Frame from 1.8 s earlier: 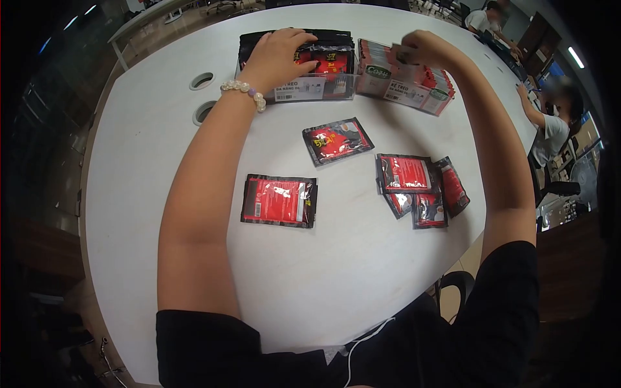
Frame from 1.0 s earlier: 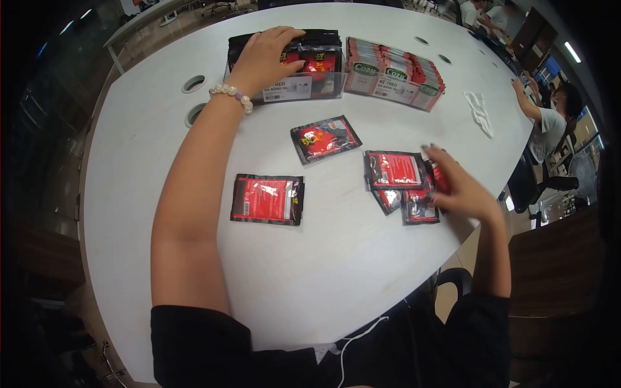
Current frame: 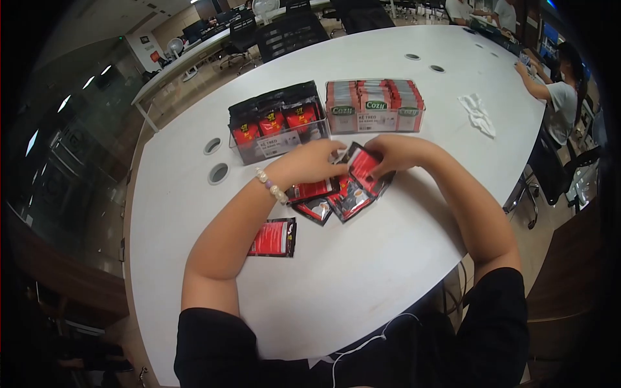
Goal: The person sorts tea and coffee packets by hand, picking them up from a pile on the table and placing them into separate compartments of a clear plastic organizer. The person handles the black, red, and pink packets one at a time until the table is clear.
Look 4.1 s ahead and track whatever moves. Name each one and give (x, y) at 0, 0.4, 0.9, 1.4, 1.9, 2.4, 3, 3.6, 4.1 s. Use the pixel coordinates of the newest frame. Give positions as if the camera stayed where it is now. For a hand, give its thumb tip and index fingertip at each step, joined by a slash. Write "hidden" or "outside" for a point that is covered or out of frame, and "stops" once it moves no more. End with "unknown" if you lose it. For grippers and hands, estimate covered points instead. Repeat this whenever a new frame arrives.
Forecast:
black and red coffee packet: (364, 166) (319, 120) (249, 114) (233, 116) hidden hidden hidden hidden hidden
black and red coffee packet: (293, 181) (293, 181) (293, 181) (293, 181) (293, 181) (295, 165) (266, 123) hidden hidden
black and red coffee packet: (313, 188) (313, 188) (313, 188) (313, 188) (313, 188) (313, 188) (313, 188) (329, 192) (333, 146)
left hand: (343, 169)/(341, 145) (300, 105)/(304, 97) (224, 129)/(242, 104) (222, 111)/(218, 110) (259, 136)/(251, 130) (273, 165)/(269, 160) (267, 108)/(270, 104) (311, 180)/(306, 154) (325, 150)/(321, 135)
right hand: (373, 175)/(367, 157) (352, 132)/(352, 104) (354, 139)/(350, 109) (351, 146)/(345, 110) (349, 158)/(336, 128) (347, 161)/(335, 135) (348, 162)/(335, 136) (347, 165)/(336, 145) (352, 148)/(345, 139)

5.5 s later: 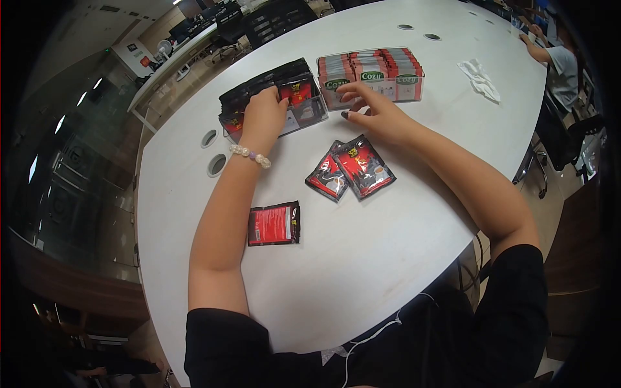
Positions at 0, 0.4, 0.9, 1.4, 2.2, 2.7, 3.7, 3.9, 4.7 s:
black and red coffee packet: (364, 167) (364, 169) (342, 136) (253, 90) hidden hidden hidden hidden hidden
black and red coffee packet: (330, 175) (330, 175) (330, 175) (330, 175) (341, 158) (322, 93) hidden hidden hidden
black and red coffee packet: (274, 224) (274, 224) (274, 224) (274, 224) (274, 224) (274, 224) (274, 224) (274, 224) (321, 131)
left hand: (287, 100)/(276, 102) (285, 99)/(279, 98) (335, 128)/(334, 121) (241, 93)/(238, 89) (260, 99)/(252, 88) (302, 99)/(303, 91) (285, 93)/(284, 90) (279, 87)/(279, 81) (311, 139)/(316, 124)
right hand: (347, 117)/(339, 92) (352, 139)/(340, 119) (343, 120)/(348, 110) (348, 101)/(343, 80) (354, 162)/(334, 135) (345, 111)/(342, 77) (345, 115)/(338, 84) (334, 146)/(320, 115) (342, 141)/(334, 129)

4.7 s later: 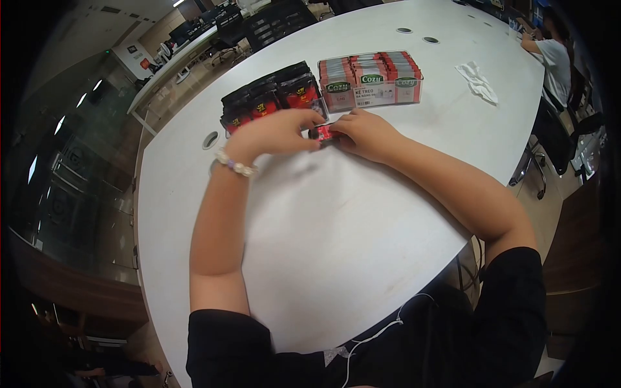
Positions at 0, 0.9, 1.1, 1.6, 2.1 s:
black and red coffee packet: (322, 133) (261, 98) (261, 101) (266, 107) hidden
left hand: (313, 141)/(317, 126) (262, 102)/(254, 96) (257, 105)/(254, 99) (262, 106)/(258, 103) (317, 122)/(310, 101)
right hand: (343, 142)/(335, 131) (340, 125)/(330, 96) (340, 127)/(329, 98) (342, 130)/(329, 104) (353, 113)/(352, 86)

